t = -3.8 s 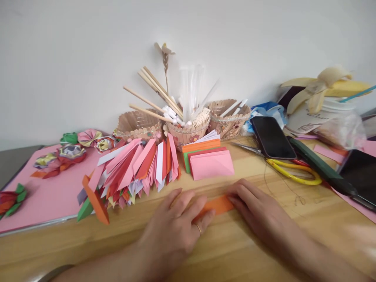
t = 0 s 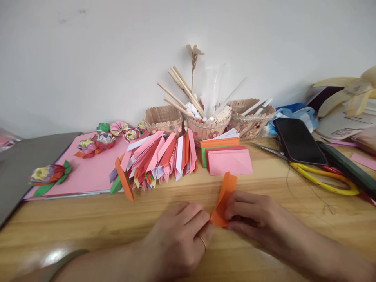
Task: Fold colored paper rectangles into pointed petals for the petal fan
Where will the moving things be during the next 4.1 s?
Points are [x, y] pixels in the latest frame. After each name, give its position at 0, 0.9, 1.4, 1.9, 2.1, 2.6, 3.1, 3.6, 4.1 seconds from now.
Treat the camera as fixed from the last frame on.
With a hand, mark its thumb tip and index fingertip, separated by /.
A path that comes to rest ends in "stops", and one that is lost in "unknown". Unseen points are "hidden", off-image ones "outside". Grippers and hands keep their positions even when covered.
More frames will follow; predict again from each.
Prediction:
orange paper petal: [223, 201] [219, 200] [217, 200] [225, 227] [231, 228] [233, 230] [234, 232] [230, 233] [227, 233]
left hand: [213, 226]/[210, 230] [214, 221]/[210, 229] [213, 221]/[208, 226] [203, 223]/[207, 218] [202, 226]/[210, 216] [202, 222]/[211, 213] [207, 224]/[212, 212] [200, 215]/[207, 209] [200, 215]/[210, 208]
right hand: [225, 218]/[228, 228] [228, 212]/[231, 220] [226, 209]/[224, 216] unknown

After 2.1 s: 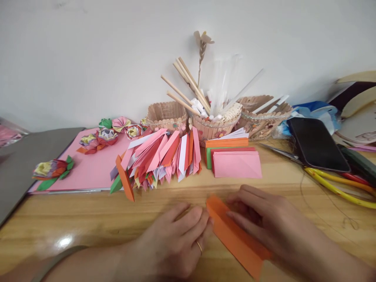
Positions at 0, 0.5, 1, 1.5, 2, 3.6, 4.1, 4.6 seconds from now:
orange paper petal: [236, 237] [238, 239] [239, 241] [235, 243] [233, 244] [235, 244] [222, 208] [220, 208]
left hand: [204, 234]/[214, 222] [205, 229]/[215, 219] [210, 233]/[216, 217] [203, 221]/[211, 215] [203, 221]/[213, 214] [205, 224]/[214, 212] [214, 241]/[219, 236] [213, 247]/[215, 242]
right hand: [231, 212]/[234, 222] [232, 211]/[235, 222] [227, 209]/[232, 215] [227, 204]/[222, 210] [231, 218]/[225, 220] unknown

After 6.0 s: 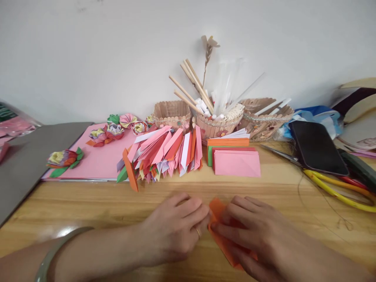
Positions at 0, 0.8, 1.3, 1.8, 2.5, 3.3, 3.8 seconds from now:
orange paper petal: [226, 237] [230, 234] [230, 237] [229, 238] [231, 236] [218, 201] [217, 200]
left hand: [207, 221]/[210, 217] [206, 216]/[216, 213] [204, 219]/[216, 213] [206, 218]/[218, 212] [207, 218]/[216, 210] [205, 213]/[206, 214] [202, 203]/[202, 209]
right hand: [231, 247]/[218, 250] [230, 202]/[232, 210] [230, 210]/[228, 220] [228, 221]/[228, 222] [251, 212]/[239, 223] [240, 210]/[239, 212] [233, 203]/[238, 217]

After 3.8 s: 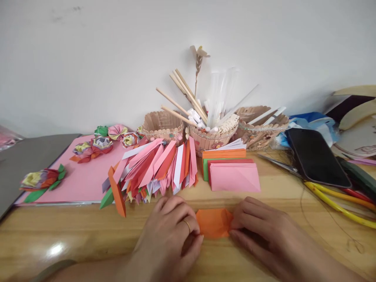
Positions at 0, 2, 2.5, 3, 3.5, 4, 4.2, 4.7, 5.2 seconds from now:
orange paper petal: [214, 222] [215, 222] [213, 223] [210, 249] [218, 247] [215, 240] [215, 238] [213, 234] [212, 231]
left hand: [197, 228]/[197, 236] [202, 236]/[209, 232] [194, 245]/[198, 237] [211, 243]/[213, 219] [206, 247]/[203, 252] [202, 237]/[200, 243] [200, 242]/[200, 247] [198, 242]/[198, 250] [197, 234]/[195, 243]

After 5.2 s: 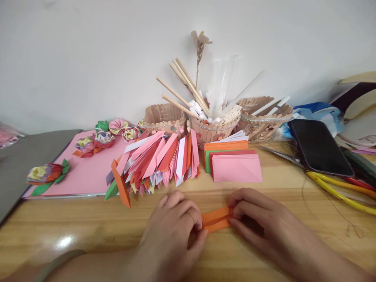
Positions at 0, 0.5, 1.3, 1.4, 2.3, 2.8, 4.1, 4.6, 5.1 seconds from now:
orange paper petal: [215, 219] [215, 218] [209, 220] [208, 219] [209, 214] [208, 216] [213, 222] [209, 218] [214, 217]
left hand: [200, 222]/[199, 230] [206, 225]/[209, 229] [201, 241]/[211, 229] [198, 240]/[208, 229] [193, 238]/[205, 225] [196, 238]/[206, 227] [205, 228]/[201, 232] [194, 214]/[196, 220] [203, 216]/[212, 214]
right hand: [234, 212]/[233, 226] [235, 211]/[230, 221] [232, 251]/[209, 224] [223, 257]/[204, 220] [231, 241]/[207, 215] [243, 236]/[206, 213] [228, 232]/[221, 230] [222, 212]/[221, 222] [221, 207]/[223, 216]

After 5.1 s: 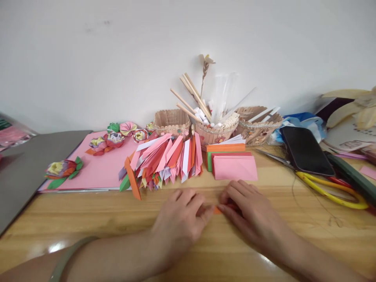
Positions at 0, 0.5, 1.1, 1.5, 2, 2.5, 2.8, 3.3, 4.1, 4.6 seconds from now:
orange paper petal: [216, 210] [215, 210] [209, 213] [210, 213] [210, 195] [168, 158] [179, 159] [191, 161] [191, 147] [191, 147]
pink paper rectangle: [235, 168] [235, 168] [235, 168] [235, 168] [235, 168] [235, 168] [235, 168] [238, 169] [247, 172] [224, 218]
left hand: [206, 209]/[214, 207] [195, 219]/[202, 209] [193, 222]/[195, 221] [192, 215]/[191, 223] [191, 206]/[186, 220] [171, 165]/[161, 178] [174, 169]/[169, 172] [185, 182]/[191, 174] [209, 178]/[215, 165] [218, 229]/[211, 222]
right hand: [222, 201]/[224, 209] [228, 199]/[231, 209] [231, 217]/[210, 209] [242, 213]/[227, 213] [252, 190]/[237, 187] [253, 177]/[244, 164] [247, 173]/[247, 156] [255, 164]/[253, 164] [270, 171]/[259, 171] [246, 217]/[243, 227]

